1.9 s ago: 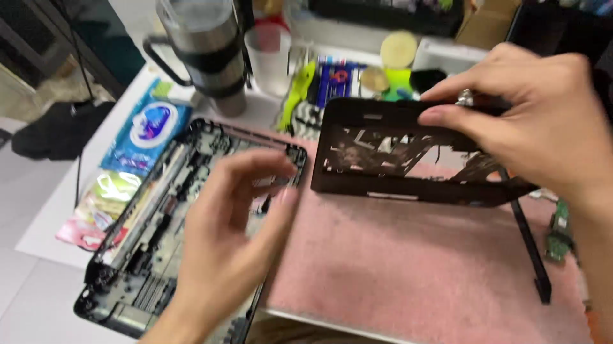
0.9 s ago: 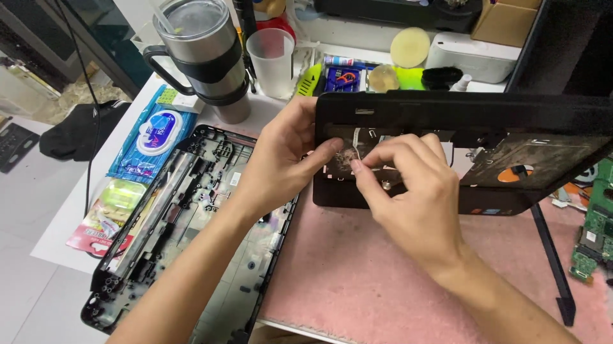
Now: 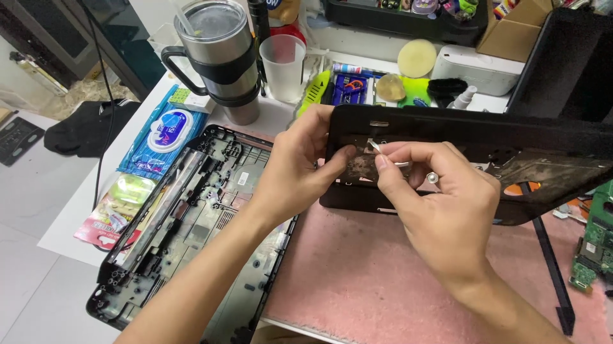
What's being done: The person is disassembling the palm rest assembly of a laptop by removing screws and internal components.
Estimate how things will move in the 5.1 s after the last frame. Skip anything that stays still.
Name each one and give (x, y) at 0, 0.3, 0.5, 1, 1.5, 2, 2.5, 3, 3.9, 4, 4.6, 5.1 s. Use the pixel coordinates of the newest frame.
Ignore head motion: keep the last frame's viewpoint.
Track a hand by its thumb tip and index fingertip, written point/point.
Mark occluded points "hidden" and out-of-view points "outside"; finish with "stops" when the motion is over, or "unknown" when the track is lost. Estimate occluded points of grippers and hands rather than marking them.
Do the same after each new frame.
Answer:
black laptop palm rest assembly: (474, 164) (470, 165) (471, 166) (468, 160) (462, 238) (433, 290) (403, 283) (406, 281) (408, 276) (408, 275) (428, 288) (427, 288)
small circuit board with white ribbon cable: (375, 147) (372, 150) (369, 152) (369, 155) (363, 229) (357, 309) (357, 307) (379, 312) (375, 295) (377, 295) (387, 342) (399, 338)
silver precision screwdriver with black tip: (431, 178) (423, 191) (417, 195) (407, 199) (406, 252) (405, 308) (405, 316) (420, 326) (438, 296) (441, 297) outside outside
left hand: (354, 151)/(350, 124) (354, 151)/(350, 126) (353, 148)/(349, 123) (350, 148)/(348, 124) (357, 238)/(356, 236) (327, 304)/(335, 311) (333, 309)/(323, 316) (333, 313)/(325, 316) (329, 307)/(324, 309) (330, 308)/(324, 309) (333, 308)/(331, 310) (342, 313)/(336, 314)
right hand: (382, 157)/(385, 156) (379, 161)/(384, 163) (373, 164)/(381, 166) (373, 179)/(377, 179) (487, 241)/(489, 214) (375, 330)/(359, 302) (368, 306)/(374, 302) (384, 319)/(387, 308) (401, 278)/(407, 278) (404, 279)/(411, 280) outside outside/(411, 339)

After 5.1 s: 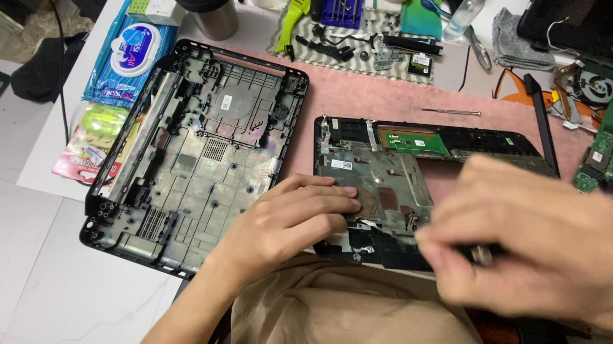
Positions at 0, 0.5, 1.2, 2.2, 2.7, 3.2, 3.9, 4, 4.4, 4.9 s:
black laptop palm rest assembly: (436, 191) (438, 204) (413, 174) (412, 164) (408, 168) (409, 169) (414, 173) (414, 171) (411, 158) (420, 166)
small circuit board with white ribbon cable: (407, 235) (382, 176) (376, 173) (378, 218) (361, 240) (346, 245) (325, 246) (329, 243) (390, 213) (446, 129)
silver precision screwdriver with black tip: (481, 254) (441, 133) (434, 148) hidden hidden (395, 276) (371, 285) (377, 281) (482, 255) (525, 131)
left hand: (344, 222)/(337, 225) (343, 221)/(335, 225) (330, 223)/(343, 213) (329, 221)/(340, 201) (336, 221)/(340, 195) (336, 225)/(337, 214) (342, 221)/(344, 205) (341, 221)/(342, 205) (334, 215)/(327, 217) (335, 231)/(324, 220)
right hand: (417, 244)/(418, 237) (409, 142)/(409, 145) (405, 158)/(405, 162) (406, 245)/(412, 234) (383, 266)/(398, 267) (367, 276)/(373, 266) (342, 274)/(349, 270) (346, 270)/(351, 267) (437, 234)/(431, 237) (486, 113)/(490, 109)

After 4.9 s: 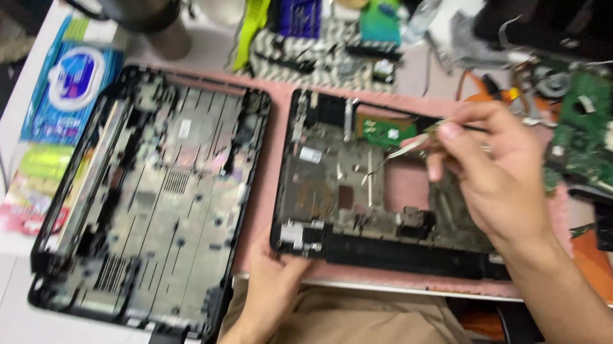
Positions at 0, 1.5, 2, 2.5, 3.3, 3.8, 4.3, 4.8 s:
black laptop palm rest assembly: (388, 182) (398, 203) (394, 197) (392, 196) (386, 195) (381, 198) (381, 197) (372, 228)
silver precision screwdriver with black tip: (482, 147) (367, 48) hidden hidden hidden hidden hidden (523, 219)
left hand: (311, 258)/(298, 248) (329, 266)/(309, 252) (323, 268)/(307, 241) (313, 272)/(303, 247) (297, 265)/(293, 254) (268, 261)/(266, 234) (260, 243)/(270, 226) (261, 265)/(258, 241)
right hand: (443, 131)/(447, 126) (345, 65)/(351, 56) (366, 306)/(356, 254) (340, 287)/(326, 259) (576, 182)/(566, 171) (525, 198)/(515, 175) (515, 189)/(509, 171) (500, 215)/(495, 197)

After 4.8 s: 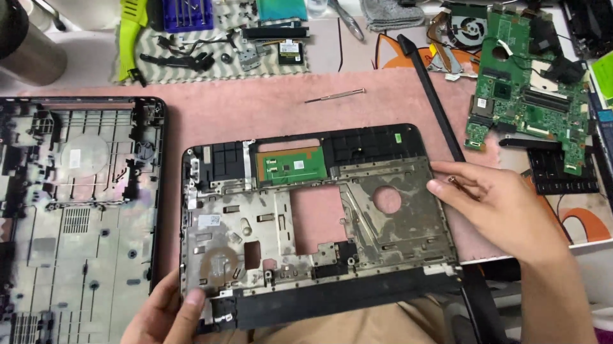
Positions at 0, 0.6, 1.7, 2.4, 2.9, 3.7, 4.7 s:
silver precision screwdriver with black tip: (460, 186) (421, 169) (377, 107) (369, 111) stops
thin silver precision screwdriver: (336, 96) (336, 96) (336, 96) (336, 96) (341, 94) (352, 79) (280, 175)
left hand: (196, 293)/(195, 264) (285, 311)/(279, 269) (319, 231)/(312, 212) (310, 230)/(306, 215) (314, 236)/(305, 214) (317, 233)/(309, 213) (309, 229)/(295, 199)
right hand: (435, 188)/(431, 168) (435, 134)/(401, 159) (363, 104)/(362, 96) (347, 92)/(344, 85) (363, 94)/(369, 87) (364, 81)/(363, 77) (303, 185)/(296, 179)

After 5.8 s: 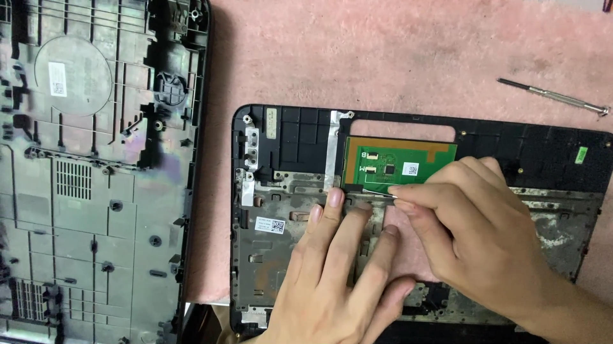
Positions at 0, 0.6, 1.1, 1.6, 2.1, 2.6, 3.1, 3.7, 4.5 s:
black laptop palm rest assembly: (407, 234) (407, 234) (407, 234) (407, 234) (407, 234) (407, 234) (407, 234) (407, 234) (399, 244)
thin silver precision screwdriver: (387, 195) (377, 197) (387, 190) (444, 208) (506, 227) (514, 233) (531, 208) (463, 207) hidden
small piece of black tape: (353, 188) (355, 176) (352, 177) (352, 174) (354, 165) (378, 192) hidden hidden hidden
left hand: (412, 284)/(392, 227) (410, 285)/(393, 228) (407, 282)/(391, 235) (346, 212)/(341, 196) (361, 178)/(354, 174) (381, 217)/(388, 194) (429, 272)/(425, 258) (430, 268)/(421, 252) (423, 270)/(420, 253)
right hand: (408, 201)/(400, 194) (392, 211)/(380, 195) (405, 191)/(399, 189) (470, 174)/(466, 165) (492, 224)/(489, 212) (495, 222)/(493, 217) (495, 206)/(479, 211) (462, 247)/(468, 218) (469, 221)/(482, 257)

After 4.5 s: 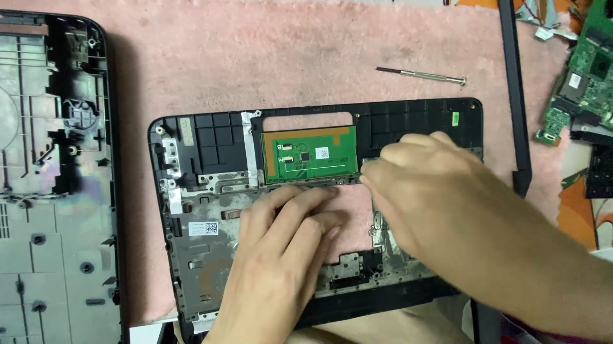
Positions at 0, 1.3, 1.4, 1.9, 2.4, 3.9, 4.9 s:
right hand: (372, 185)/(389, 214) (376, 193)/(368, 178) (376, 193)/(368, 178) (372, 198)/(367, 176) (368, 203)/(364, 176) (366, 210)/(364, 177) (365, 207)/(365, 176)

